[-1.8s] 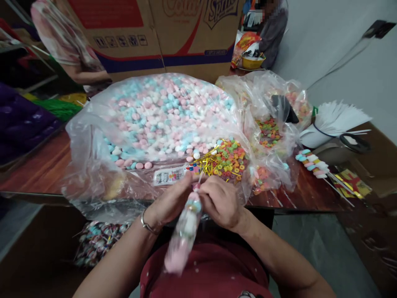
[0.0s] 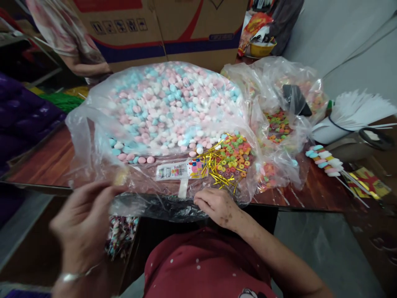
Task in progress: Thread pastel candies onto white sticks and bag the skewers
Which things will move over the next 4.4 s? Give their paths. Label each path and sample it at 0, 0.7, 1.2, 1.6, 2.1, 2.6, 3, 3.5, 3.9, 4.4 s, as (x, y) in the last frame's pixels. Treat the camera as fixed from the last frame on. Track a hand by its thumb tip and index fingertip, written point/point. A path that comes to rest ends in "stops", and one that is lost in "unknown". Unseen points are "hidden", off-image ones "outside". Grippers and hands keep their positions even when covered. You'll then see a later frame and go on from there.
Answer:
pastel candy skewer: (325, 159) (325, 159) (325, 159) (325, 159) (324, 161) (325, 164) (243, 177) (231, 182) (225, 186) (223, 186)
clear printed candy bag: (179, 171) (187, 167) (205, 185) (221, 197) (223, 185) (213, 182) (205, 184) (203, 187) (207, 191) (205, 192)
right hand: (194, 201)/(194, 205) (205, 200)/(202, 203) (217, 184)/(214, 188) (229, 187)/(235, 200) (325, 171)/(320, 162) (344, 176)/(335, 176) (281, 182)/(273, 178) (267, 186)/(257, 181) (257, 185)/(249, 184) (255, 186)/(249, 188)

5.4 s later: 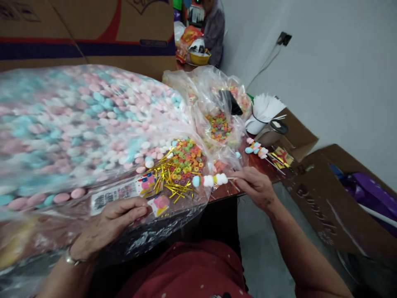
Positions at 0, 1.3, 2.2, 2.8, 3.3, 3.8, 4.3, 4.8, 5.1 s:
pastel candy skewer: (211, 180) (179, 174) (191, 193) (179, 198) (178, 198) (175, 197) (174, 193) (170, 194) (169, 188)
clear printed candy bag: (153, 208) (186, 193) (189, 217) (182, 221) (181, 222) (179, 220) (183, 215) (184, 212) (182, 210)
blue marshmallow candy: (238, 155) (238, 155) (223, 167) (194, 180) (192, 182) (187, 185) (183, 182) (179, 181) (181, 171)
left hand: (149, 210)/(146, 219) (182, 202)/(183, 211) (182, 216)/(178, 229) (175, 218)/(173, 232) (175, 220)/(171, 235) (173, 219)/(168, 234) (175, 215)/(173, 229) (175, 214)/(173, 227) (174, 212)/(174, 223)
right hand: (238, 177)/(231, 177) (226, 177)/(218, 176) (226, 167)/(222, 159) (201, 182)/(191, 176) (195, 184)/(190, 182) (191, 187)/(185, 183) (190, 185)/(180, 177) (186, 189)/(178, 175) (175, 197)/(169, 183)

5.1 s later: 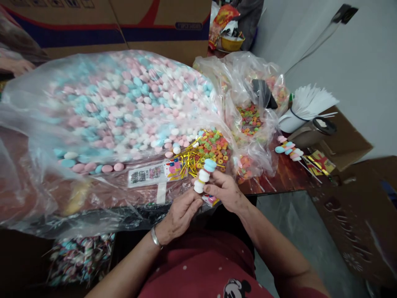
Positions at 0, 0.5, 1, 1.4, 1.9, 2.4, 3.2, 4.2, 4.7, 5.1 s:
pastel candy skewer: (203, 177) (238, 149) (210, 180) (206, 182) (205, 184) (205, 187) (205, 188) (206, 190) (201, 193) (198, 197)
clear printed candy bag: (207, 200) (193, 184) (182, 186) (186, 193) (186, 193) (187, 196) (188, 194) (190, 198) stops
blue marshmallow candy: (210, 163) (247, 136) (200, 182) (195, 184) (196, 186) (198, 189) (199, 190) (200, 191) (195, 195) hidden
left hand: (200, 201)/(198, 210) (187, 192)/(191, 194) (179, 193)/(183, 192) (182, 196)/(187, 197) (182, 196)/(184, 202) (184, 196)/(189, 200) (184, 194)/(182, 202) (187, 196)/(184, 205) (187, 191)/(183, 197) (191, 192)/(187, 197)
right hand: (204, 187)/(197, 173) (228, 159)/(220, 153) (225, 180)/(210, 174) (220, 180)/(207, 175) (219, 181)/(211, 178) (217, 183)/(218, 185) (217, 186)/(216, 186) (218, 186)/(217, 189) (215, 188)/(212, 191) (213, 194)/(195, 188)

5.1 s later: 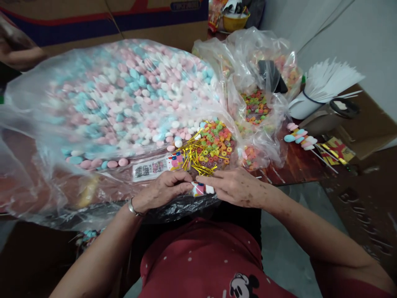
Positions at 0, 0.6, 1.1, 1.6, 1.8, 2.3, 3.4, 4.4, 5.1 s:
pastel candy skewer: (202, 190) (200, 168) (185, 169) (184, 172) (188, 173) (185, 165) (184, 167) (177, 163) (175, 168)
clear printed candy bag: (194, 190) (187, 160) (172, 162) (176, 163) (178, 162) (172, 156) (171, 160) (166, 153) (166, 159)
blue marshmallow candy: hidden hidden hidden hidden (182, 165) (173, 157) (172, 160) (166, 152) (165, 156)
left hand: (193, 185)/(190, 190) (163, 161)/(168, 158) (181, 150)/(180, 152) (186, 160)/(185, 154) (191, 164)/(190, 160) (183, 159)/(188, 159) (163, 142)/(171, 147) (177, 146)/(179, 146) (172, 141)/(174, 151)
right hand: (216, 186)/(198, 180) (218, 176)/(203, 168) (204, 177)/(196, 170) (192, 177)/(194, 175) (193, 177)/(195, 172) (203, 182)/(201, 189) (205, 183)/(202, 189) (196, 183)/(194, 191) (194, 186)/(195, 194)

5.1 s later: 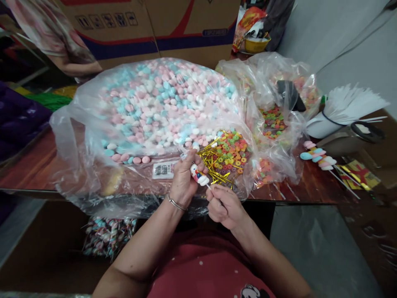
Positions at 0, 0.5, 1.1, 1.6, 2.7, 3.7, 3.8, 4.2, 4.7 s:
pastel candy skewer: (195, 171) (196, 171) (194, 171) (197, 170) hidden (217, 188) (220, 180) (211, 164) (205, 162)
clear printed candy bag: (189, 162) (187, 163) (184, 162) (193, 163) hidden (217, 188) (221, 179) (212, 163) (205, 160)
blue marshmallow candy: (186, 160) (185, 162) (186, 162) hidden hidden hidden (234, 174) (217, 152) (210, 149)
left hand: (197, 147)/(196, 156) (196, 151)/(194, 159) (178, 145)/(191, 148) (203, 163)/(204, 163) (220, 200)/(208, 208) (205, 198)/(211, 201) (202, 192)/(205, 196) (204, 181)/(203, 188) (201, 179)/(200, 182)
right hand: (211, 190)/(210, 199) (212, 190)/(210, 197) (210, 191)/(210, 200) (205, 185)/(207, 194) (221, 192)/(210, 186) (221, 185)/(218, 183) (233, 168)/(228, 166) (242, 167)/(239, 168) (241, 166)/(239, 167)

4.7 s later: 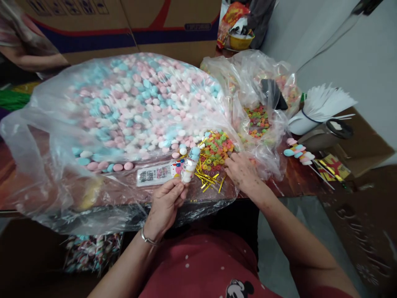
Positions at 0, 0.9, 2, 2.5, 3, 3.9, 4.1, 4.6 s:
pastel candy skewer: (190, 166) (198, 168) (217, 176) (209, 164) (209, 164) hidden hidden (205, 148)
clear printed candy bag: (191, 164) (199, 166) (218, 174) (210, 162) (210, 162) hidden hidden (207, 146)
blue marshmallow candy: (195, 151) (204, 155) (228, 163) (218, 152) (218, 152) hidden hidden hidden
gold twist tie: hidden hidden hidden (196, 181) (198, 181) (201, 184) (203, 185) hidden
left hand: (187, 184)/(187, 186) (191, 187)/(191, 192) (204, 191)/(206, 197) (197, 184)/(200, 190) (195, 182)/(196, 184) (199, 209)/(201, 208) (200, 208)/(201, 209) (200, 172)/(201, 166)
right hand: (229, 166)/(227, 167) (222, 163)/(220, 162) (211, 164)/(213, 162) (205, 174)/(208, 173) (203, 179)/(206, 177) (203, 207)/(204, 206) (206, 206)/(207, 206) (203, 157)/(201, 164)

